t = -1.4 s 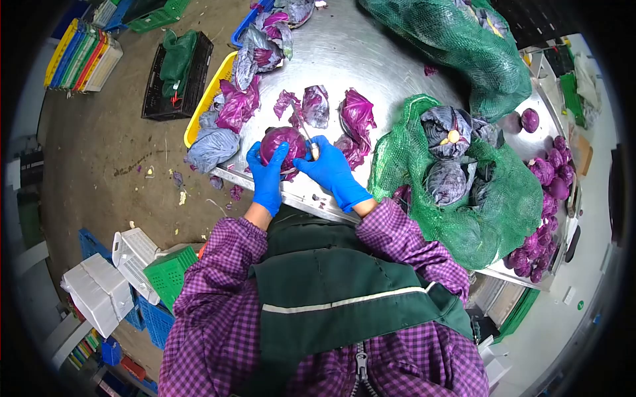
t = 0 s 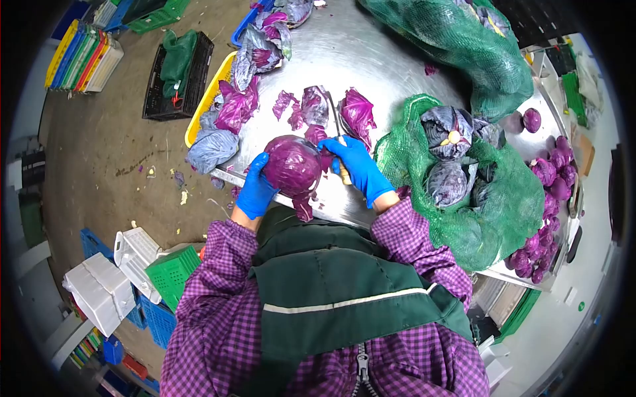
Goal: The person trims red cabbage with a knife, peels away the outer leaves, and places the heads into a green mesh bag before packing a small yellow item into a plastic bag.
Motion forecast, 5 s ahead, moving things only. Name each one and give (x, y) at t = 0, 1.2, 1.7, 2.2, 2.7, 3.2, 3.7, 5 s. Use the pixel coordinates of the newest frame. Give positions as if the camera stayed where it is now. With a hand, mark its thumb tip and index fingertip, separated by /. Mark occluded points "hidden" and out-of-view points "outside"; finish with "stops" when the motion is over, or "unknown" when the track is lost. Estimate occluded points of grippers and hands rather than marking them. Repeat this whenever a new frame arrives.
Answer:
knife with pale handle: (340, 137) (356, 119) (316, 135) (314, 134) (310, 180) (339, 163) (355, 137) (354, 165)
peeled red cabbage: (292, 165) (286, 172) (283, 174) (282, 168) (269, 158) (275, 161) (288, 151) (309, 148)
left hand: (263, 154)/(282, 148) (251, 146)/(294, 143) (255, 148)/(294, 145) (242, 145)/(284, 136) (237, 150)/(260, 122) (239, 154)/(267, 125) (247, 156)/(276, 139) (277, 131)/(309, 128)
right hand: (325, 142)/(322, 152) (332, 132)/(346, 102) (308, 163)/(305, 148) (316, 161)/(311, 154) (317, 204)/(311, 195) (321, 165)/(326, 152) (344, 151)/(348, 153) (370, 185)/(367, 162)

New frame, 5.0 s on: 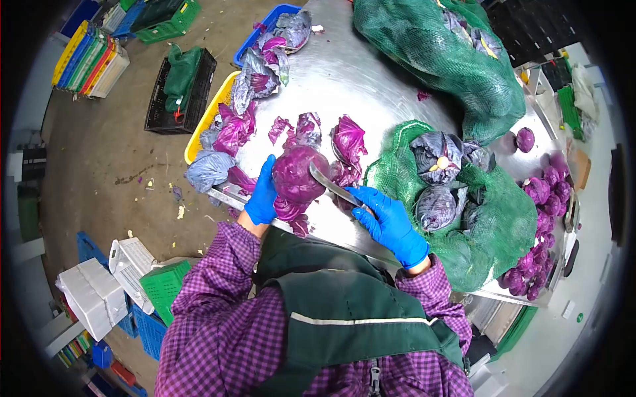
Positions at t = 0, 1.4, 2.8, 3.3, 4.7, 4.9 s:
knife with pale handle: (341, 193) (337, 193) (375, 179) (380, 179) (403, 184) (450, 204)
peeled red cabbage: (300, 175) (302, 179) (314, 189) (345, 190) (373, 187) (422, 195)
left hand: (270, 157)/(301, 156) (277, 152)/(308, 155) (283, 165)/(311, 174) (331, 225)/(341, 168) (333, 184)/(360, 201) (370, 198)/(376, 191)
right hand: (355, 212)/(353, 189) (345, 212)/(343, 191) (358, 193)/(361, 171) (375, 204)/(368, 194) (411, 195)/(386, 183) (461, 207)/(442, 191)

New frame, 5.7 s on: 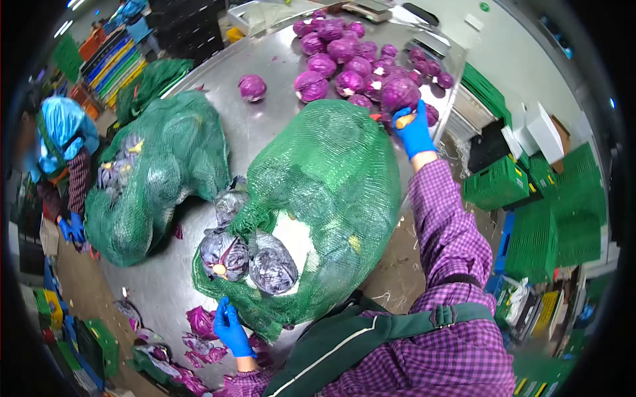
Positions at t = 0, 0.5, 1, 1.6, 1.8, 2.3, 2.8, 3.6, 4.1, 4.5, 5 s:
knife with pale handle: (399, 121) (407, 119) (273, 249) (231, 310) (203, 350) (202, 352) (185, 332) (227, 371) (219, 363) (201, 356) (209, 372)
peeled red cabbage: (399, 94) (389, 110) (387, 118) (387, 118) (387, 118) (387, 118) (387, 118) hidden hidden hidden hidden
red cabbage with grey outer leaves: (272, 266) (272, 266) (271, 273) (233, 341) (223, 381) (215, 379) (220, 387) (221, 384) (221, 386) (218, 389) (204, 380)
large grey-green cabbage leaf: hidden hidden hidden hidden (181, 354) (176, 354) (187, 338) (181, 344) stops
left hand: (231, 309)/(228, 301) (260, 309)/(247, 299) (250, 282)/(249, 273) (223, 367)/(226, 338) outside/(195, 370) (227, 378)/(200, 381) (229, 390)/(206, 391) (230, 387)/(203, 388) (232, 393)/(204, 391) (227, 391)/(205, 396) (212, 383)/(187, 383)
right hand: (419, 98)/(411, 101) (407, 92)/(399, 87) (274, 262)/(273, 247) (227, 332)/(232, 321) (194, 360)/(198, 349) (186, 353)/(192, 354) (200, 345)/(187, 327) (235, 376)/(236, 369) (223, 369)/(212, 360) (210, 369)/(208, 360) (218, 374)/(215, 366)

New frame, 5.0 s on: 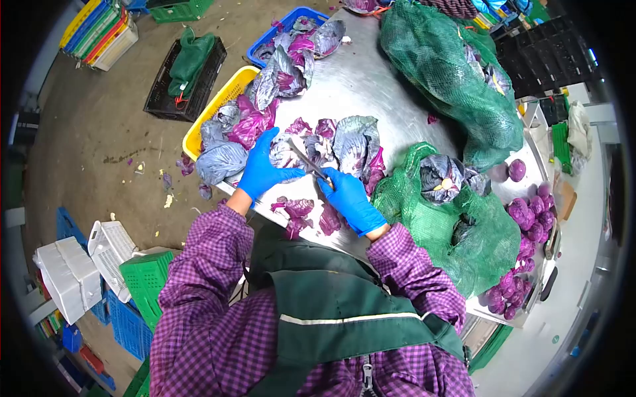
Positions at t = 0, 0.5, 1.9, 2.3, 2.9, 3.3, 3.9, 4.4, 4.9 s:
knife with pale handle: (311, 165) (326, 150) (323, 182) (320, 176) (331, 163) (350, 161) (307, 164) (337, 162) (356, 174)
red cabbage with grey outer leaves: (288, 155) (300, 155) (305, 178) (304, 174) (316, 181) (296, 184) (295, 187) (294, 179) (296, 174)
left hand: (300, 171)/(277, 130) (308, 181)/(293, 138) (315, 192)/(292, 153) (317, 190)/(294, 149) (320, 203)/(313, 159) (303, 205)/(281, 162) (298, 205)/(279, 161) (271, 183)/(249, 147) (309, 186)/(274, 154)
right hand: (320, 181)/(321, 173) (320, 159)/(325, 152) (331, 201)/(332, 192) (329, 195)/(333, 188) (332, 174)/(334, 172) (345, 159)/(336, 157) (312, 180)/(308, 159) (336, 159)/(331, 166) (348, 176)/(360, 164)

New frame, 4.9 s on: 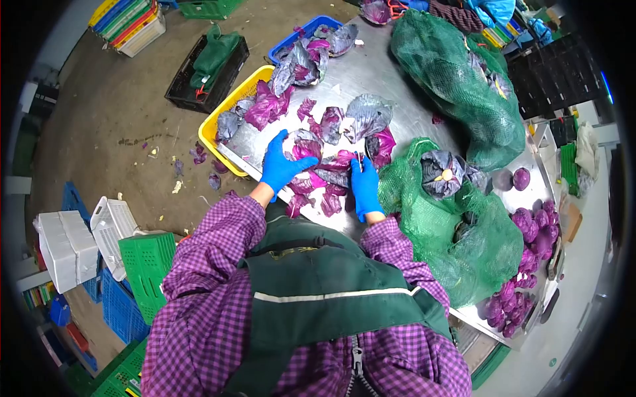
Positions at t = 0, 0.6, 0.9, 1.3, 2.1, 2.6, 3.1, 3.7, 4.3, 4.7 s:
knife with pale handle: (360, 159) (359, 151) (335, 141) (336, 144) (358, 141) (333, 139) (330, 144) (343, 154) (343, 158) (348, 160)
red cabbage with grey outer leaves: (302, 149) (314, 157) (311, 153) (314, 153) (329, 160) (316, 151) (323, 153) stops
left hand: (314, 161)/(285, 131) (320, 183)/(308, 134) (321, 177)/(309, 131) (325, 176)/(298, 136) (330, 186)/(327, 135) (326, 172)/(302, 136) (332, 173)/(313, 133) (330, 170)/(305, 137) stops
right hand: (351, 159)/(364, 151) (349, 151)/(355, 147) (323, 151)/(330, 135) (327, 153)/(334, 135) (350, 144)/(354, 140) (331, 156)/(343, 156) (340, 159)/(342, 133) (340, 160)/(353, 138) (330, 162)/(345, 140) (337, 162)/(350, 138)

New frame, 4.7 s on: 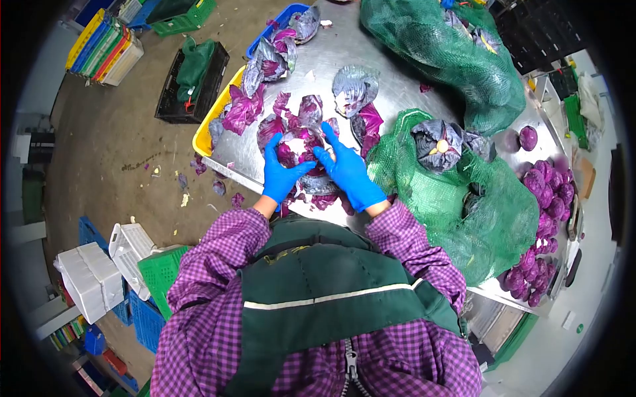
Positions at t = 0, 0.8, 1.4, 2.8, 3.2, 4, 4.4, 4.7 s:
knife with pale handle: (328, 149) (336, 119) (336, 139) (325, 145) (324, 144) (323, 148) (324, 145) (329, 134)
left hand: (311, 163)/(280, 135) (312, 165)/(281, 136) (315, 168)/(285, 136) (300, 159)/(278, 132) (302, 161)/(278, 134) (301, 155)/(279, 136) (289, 148)/(275, 134) (294, 150)/(276, 135)
right hand: (316, 154)/(327, 126) (331, 137)/(333, 126) (326, 147)/(331, 135) (307, 161)/(323, 139) (313, 157)/(321, 138) (309, 163)/(322, 142) (320, 156)/(320, 133) (318, 148)/(322, 122)

